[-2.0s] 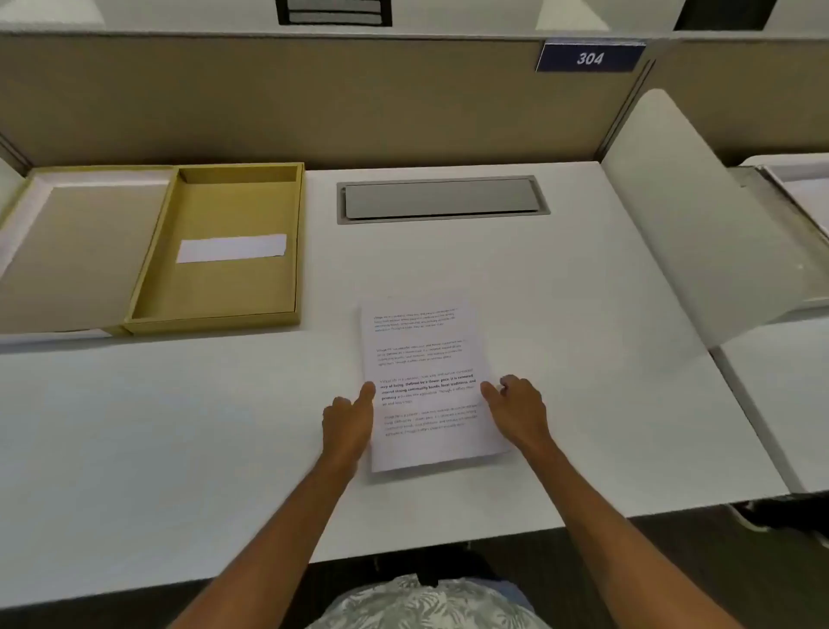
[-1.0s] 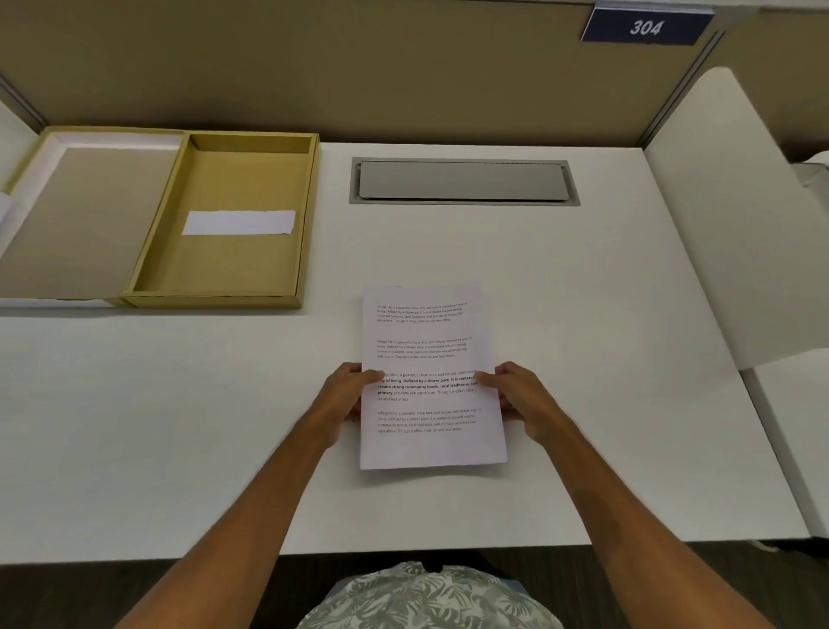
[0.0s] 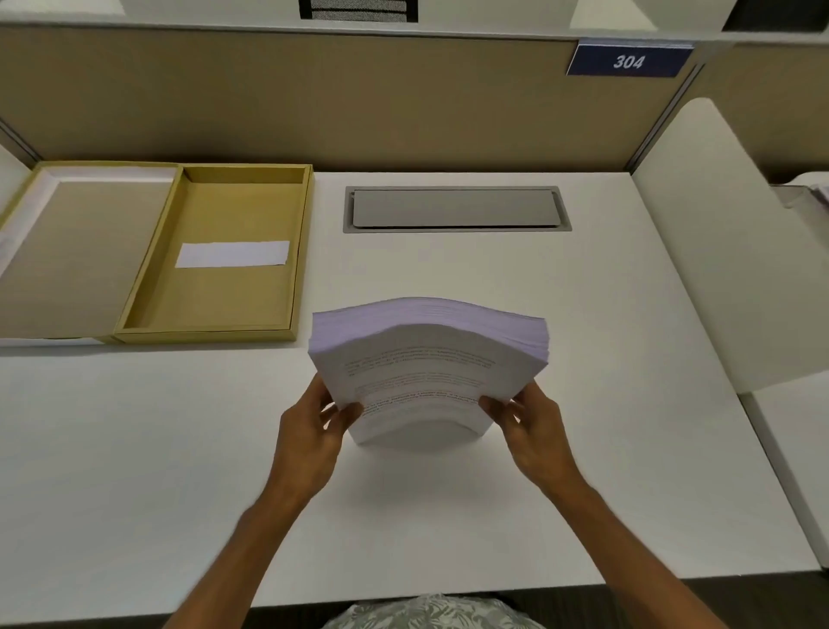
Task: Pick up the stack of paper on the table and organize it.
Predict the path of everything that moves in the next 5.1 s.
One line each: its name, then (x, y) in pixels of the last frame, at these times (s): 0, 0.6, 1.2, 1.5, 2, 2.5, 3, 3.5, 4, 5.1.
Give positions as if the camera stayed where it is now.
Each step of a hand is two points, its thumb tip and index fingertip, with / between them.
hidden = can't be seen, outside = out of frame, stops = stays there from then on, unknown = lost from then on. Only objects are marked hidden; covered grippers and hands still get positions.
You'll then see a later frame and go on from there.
stack of printed white paper: (425, 368) (428, 368) (431, 377) stops
left hand: (356, 406)/(354, 374) (354, 404)/(352, 373) (387, 397)/(340, 346) (371, 377)/(342, 334) (337, 346)/(358, 349) (335, 341)/(340, 331) (333, 336)/(356, 357) (324, 343)/(359, 351) (347, 357)/(359, 338) (377, 400)/(356, 360)
right hand: (488, 397)/(491, 364) (494, 394)/(491, 366) (488, 394)/(519, 341) (525, 380)/(535, 337) (545, 351)/(526, 336) (530, 339)/(508, 341) (531, 330)/(513, 352) (531, 332)/(516, 358) (502, 377)/(507, 336) (498, 383)/(510, 347)

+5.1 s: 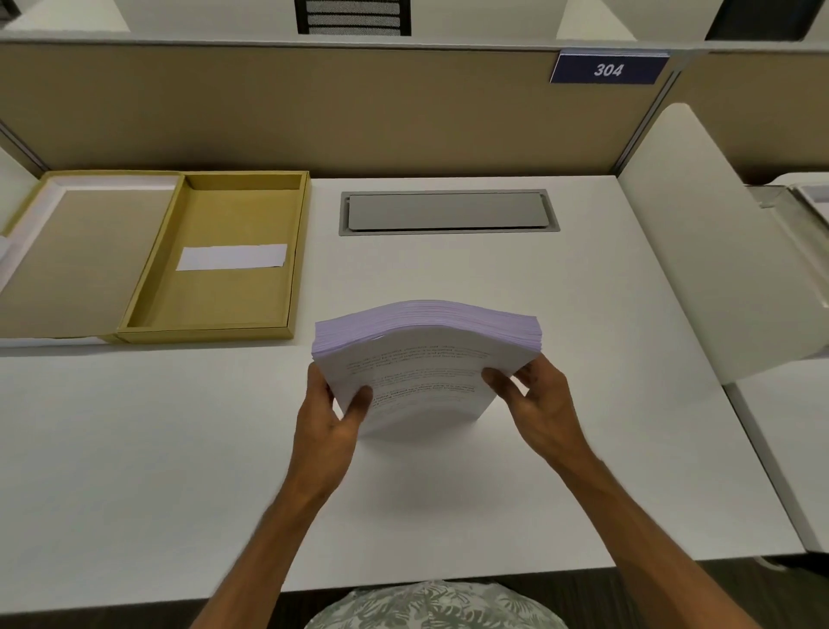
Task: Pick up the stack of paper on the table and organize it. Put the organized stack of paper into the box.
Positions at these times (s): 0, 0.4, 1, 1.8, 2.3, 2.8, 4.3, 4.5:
stack of printed white paper: (422, 364) (424, 357) (430, 360) (422, 365) (423, 362) (425, 368) (202, 264) (202, 239)
left hand: (369, 386)/(348, 347) (344, 332)/(337, 315) (339, 322)/(344, 327) (349, 385)/(349, 359) (345, 386)/(347, 358) (352, 402)/(354, 377) (139, 249)/(142, 247) (146, 227)/(142, 225)
right hand: (484, 369)/(494, 333) (505, 328)/(503, 307) (517, 314)/(498, 325) (489, 375)/(495, 336) (494, 371)/(496, 334) (493, 392)/(495, 355) (268, 264)/(257, 252) (259, 235)/(255, 228)

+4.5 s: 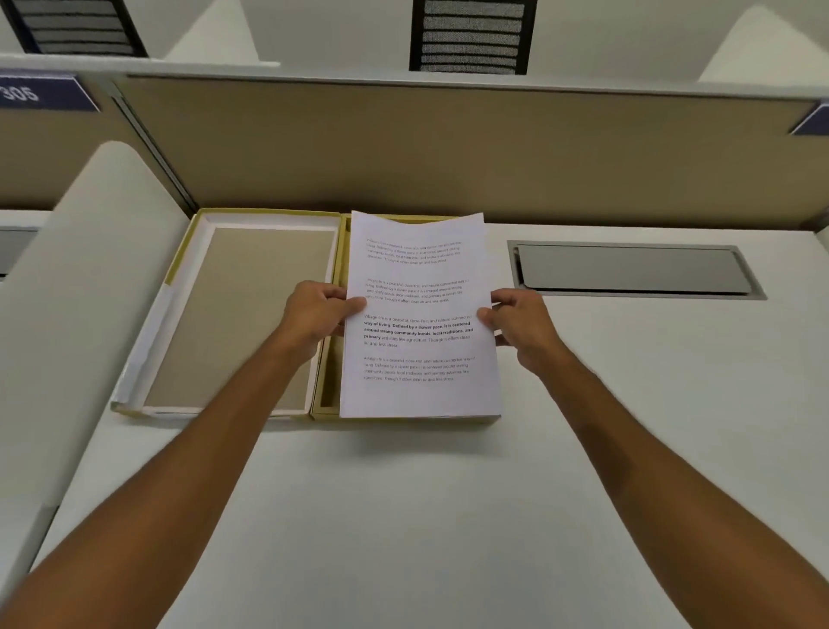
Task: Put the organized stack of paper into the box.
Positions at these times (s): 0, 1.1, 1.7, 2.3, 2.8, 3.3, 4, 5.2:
stack of printed white paper: (420, 315) (404, 307) stops
left hand: (364, 301)/(361, 299) (379, 297)/(362, 294) (378, 296)/(366, 292) (389, 295)/(366, 286) (404, 389)/(365, 305) (401, 378)/(364, 305) (406, 384)/(366, 302) (395, 314)/(356, 296)
right hand: (481, 312)/(474, 302) (449, 293)/(456, 299) (441, 292)/(450, 297) (441, 299)/(446, 299) (408, 249)/(420, 235) (390, 244)/(411, 247) (390, 243)/(408, 239) (429, 300)/(447, 297)

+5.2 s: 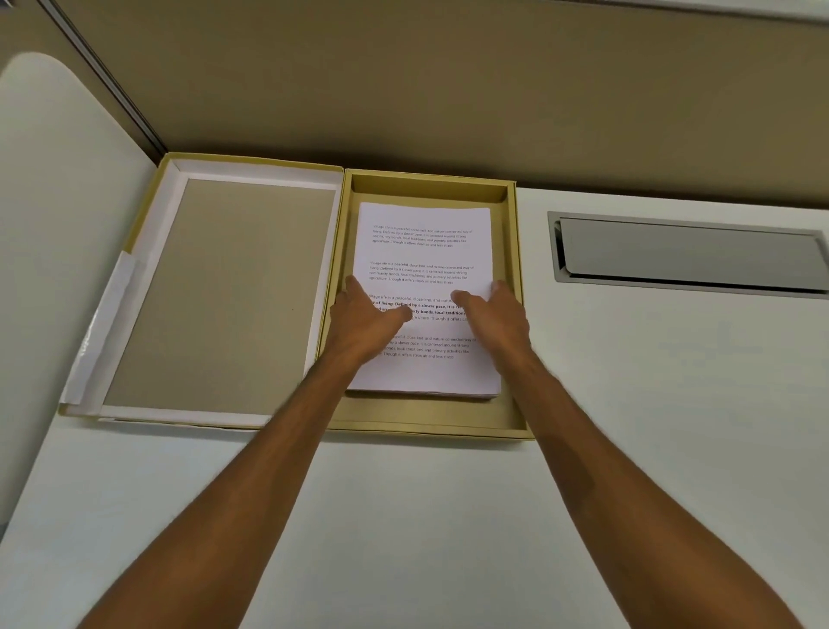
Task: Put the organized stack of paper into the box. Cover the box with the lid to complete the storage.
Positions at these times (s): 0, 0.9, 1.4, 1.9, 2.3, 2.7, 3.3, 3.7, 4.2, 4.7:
yellow box lid with white panel: (223, 289) (223, 289) (222, 292) (189, 256) (317, 216) (408, 281) (425, 298) stops
left hand: (413, 308)/(363, 279) (322, 400)/(311, 383) (269, 422)/(255, 422) (288, 427)/(231, 416) (321, 418)/(273, 400) (352, 452)/(324, 409) (369, 451)/(349, 411) (374, 451)/(359, 417) (379, 339)/(345, 305) (369, 265)/(343, 243)
right hand: (455, 291)/(476, 285) (388, 459)/(408, 399) (369, 474)/(390, 419) (370, 474)/(390, 418) (371, 474)/(387, 418) (388, 463)/(414, 412) (537, 407)/(537, 417) (530, 413)/(518, 427) (504, 345)/(522, 314) (488, 264)/(507, 250)

